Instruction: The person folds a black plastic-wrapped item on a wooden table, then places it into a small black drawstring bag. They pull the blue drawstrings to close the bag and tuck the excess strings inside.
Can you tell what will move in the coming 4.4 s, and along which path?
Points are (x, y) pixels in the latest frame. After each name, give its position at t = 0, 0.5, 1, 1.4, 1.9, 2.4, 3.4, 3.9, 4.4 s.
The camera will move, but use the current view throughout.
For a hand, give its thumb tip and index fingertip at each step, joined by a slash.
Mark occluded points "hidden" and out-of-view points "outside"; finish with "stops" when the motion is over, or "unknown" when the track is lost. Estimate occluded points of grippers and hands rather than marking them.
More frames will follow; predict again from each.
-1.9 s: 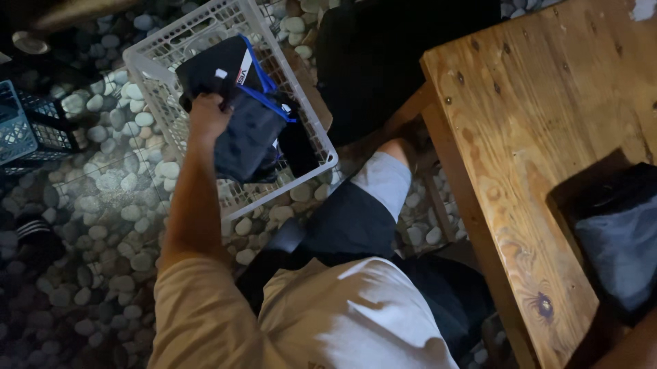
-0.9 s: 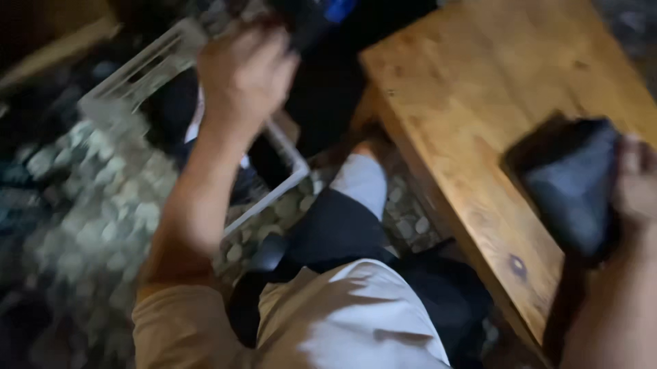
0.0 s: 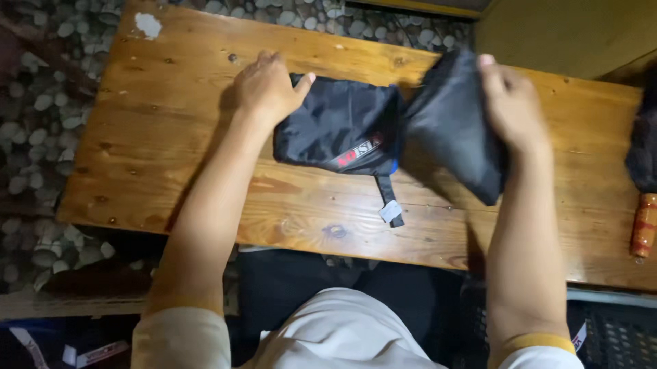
black pouch with blue trim: (337, 125) (375, 124) (416, 123) (451, 121) stops
folded black plastic sheet: (459, 125) (382, 140) (394, 141) (495, 161) (499, 164) (495, 159) (478, 115) (468, 109) (470, 128)
left hand: (312, 74)/(281, 63) (337, 84)/(346, 78) (356, 80)/(371, 75) (387, 63)/(390, 45) (462, 136)/(453, 108) (470, 121)/(466, 88) (449, 57)/(446, 57) (446, 58)/(443, 62) (473, 101)/(459, 89)
right hand: (484, 59)/(474, 82) (377, 87)/(389, 98) (400, 85)/(410, 104) (537, 113)/(528, 148) (546, 114)/(532, 149) (534, 109)/(530, 137) (545, 122)/(608, 82) (501, 118)/(514, 101) (463, 136)/(545, 76)

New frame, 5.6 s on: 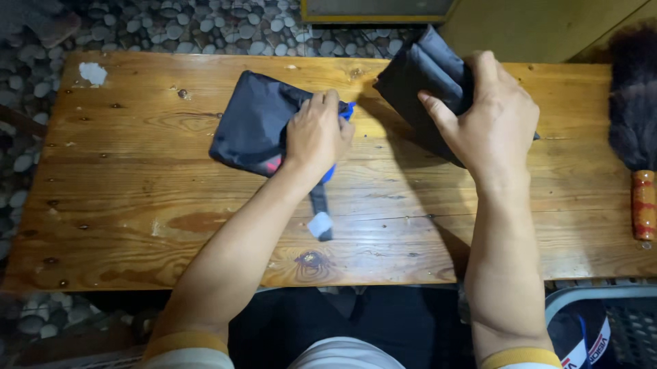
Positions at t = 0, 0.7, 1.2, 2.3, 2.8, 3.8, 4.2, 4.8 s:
black pouch with blue trim: (272, 125) (239, 101) (237, 80) (244, 42) (265, 18) (270, 45) (286, 117) (274, 133)
folded black plastic sheet: (431, 92) (399, 104) (377, 104) (365, 102) (376, 107) (382, 121) (431, 152) (416, 154)
left hand: (340, 123)/(333, 110) (302, 69)/(292, 66) (316, 66)/(305, 68) (323, 58)/(318, 67) (349, 58)/(353, 57) (334, 70)/(333, 76) (360, 123)/(357, 115) (403, 149)/(389, 118)
right hand: (424, 95)/(466, 75) (409, 107)/(447, 76) (382, 119)/(413, 76) (368, 125)/(390, 81) (369, 115)/(392, 70) (384, 123)/(389, 84) (449, 118)/(443, 93) (419, 121)/(415, 92)

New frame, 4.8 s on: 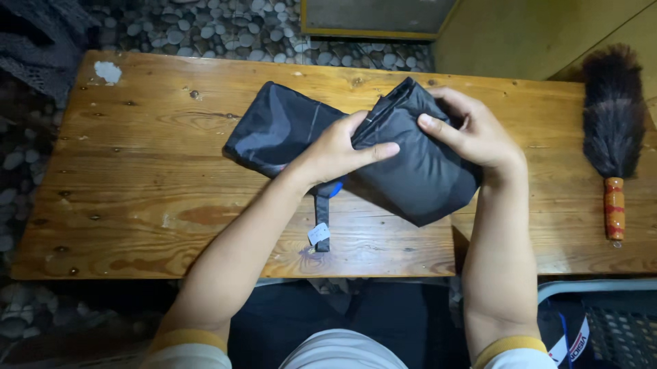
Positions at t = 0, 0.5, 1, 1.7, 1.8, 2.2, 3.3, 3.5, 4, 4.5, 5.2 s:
black pouch with blue trim: (282, 131) (282, 131) (282, 131) (283, 133) (285, 133) (282, 127) (304, 50) (306, 51) (292, 58) (304, 70) (296, 83)
folded black plastic sheet: (413, 154) (413, 155) (405, 165) (437, 171) (439, 173) (441, 173) (389, 147) (384, 152) (384, 157) (383, 161) (375, 169)
left hand: (402, 148)/(389, 122) (394, 140)/(385, 124) (391, 121)/(379, 111) (377, 125)/(366, 102) (379, 141)/(360, 106) (346, 104)/(352, 90) (368, 89)/(372, 83) (362, 92)/(365, 91) (358, 92)/(361, 84) (351, 105)/(354, 99) (345, 122)/(346, 111)
right hand: (416, 125)/(412, 98) (407, 138)/(406, 101) (397, 152)/(398, 116) (438, 154)/(447, 129) (441, 152)/(448, 126) (443, 154)/(453, 128) (389, 148)/(392, 102) (383, 148)/(382, 103) (372, 141)/(377, 103) (375, 148)/(369, 120) (366, 146)/(369, 112)

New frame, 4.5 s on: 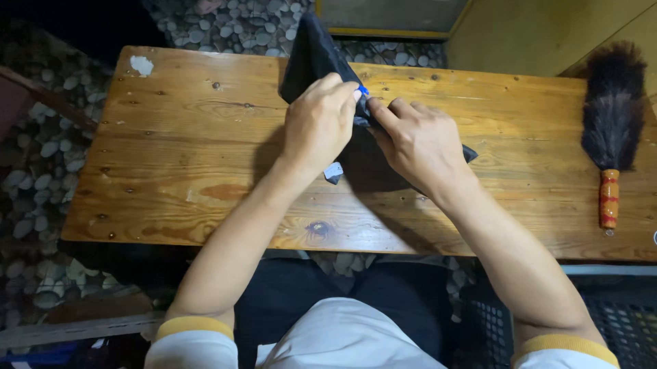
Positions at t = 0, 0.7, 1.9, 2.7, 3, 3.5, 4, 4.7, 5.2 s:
black pouch with blue trim: (316, 62) (309, 73) (316, 80) (351, 55) (347, 55) (272, 41) (272, 50) (310, 56) (313, 114)
folded black plastic sheet: (385, 146) (379, 154) (384, 175) (388, 151) (376, 148) (346, 115) (357, 116) (390, 123) (386, 163)
left hand: (356, 93)/(360, 88) (352, 109)/(353, 100) (366, 114)/(366, 119) (354, 118)/(339, 122) (359, 115)/(357, 108) (297, 77)/(286, 78) (305, 93)/(295, 85) (339, 116)/(338, 126) (341, 152)/(359, 84)
right hand: (378, 134)/(373, 108) (371, 132)/(374, 102) (387, 118)/(382, 71) (401, 97)/(418, 66) (398, 91)/(416, 62) (415, 160)/(384, 119) (361, 155)/(383, 123) (383, 137)/(398, 119) (390, 169)/(393, 147)

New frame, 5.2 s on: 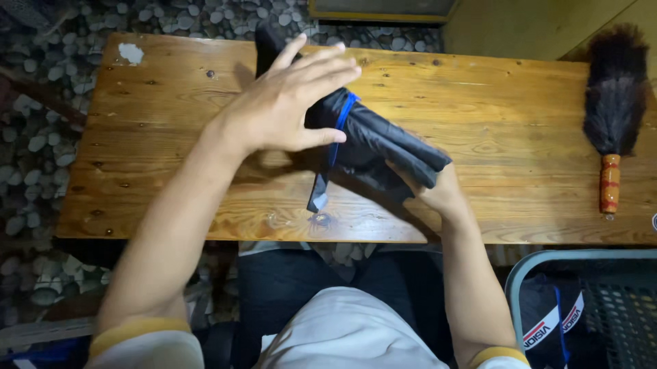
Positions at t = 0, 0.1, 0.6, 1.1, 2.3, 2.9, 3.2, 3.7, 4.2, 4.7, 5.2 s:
black pouch with blue trim: (313, 103) (308, 96) (298, 85) (342, 59) (315, 74) (331, 85) (318, 106) (302, 112) (350, 85) (361, 93) (367, 109)
folded black plastic sheet: (388, 152) (392, 156) (407, 163) (407, 137) (389, 147) (405, 153) (399, 166) (400, 178) (410, 162) (399, 169) hidden
left hand: (343, 142)/(361, 70) (345, 147)/(355, 99) (364, 161)/(376, 111) (323, 102)/(313, 91) (350, 118)/(347, 136) (324, 126)/(305, 118) (355, 165)/(365, 91) (374, 184)/(392, 141) (371, 122)/(341, 106) (374, 131)/(336, 115) (375, 144)/(350, 133)
right hand: (393, 158)/(395, 135) (397, 161)/(400, 138) (399, 166)/(400, 137) (399, 140)/(415, 124) (364, 146)/(379, 135) (383, 143)/(412, 131) (393, 166)/(396, 136) (381, 180)/(392, 151) (391, 152)/(401, 133) (384, 151)/(397, 134) (378, 163)/(381, 158)

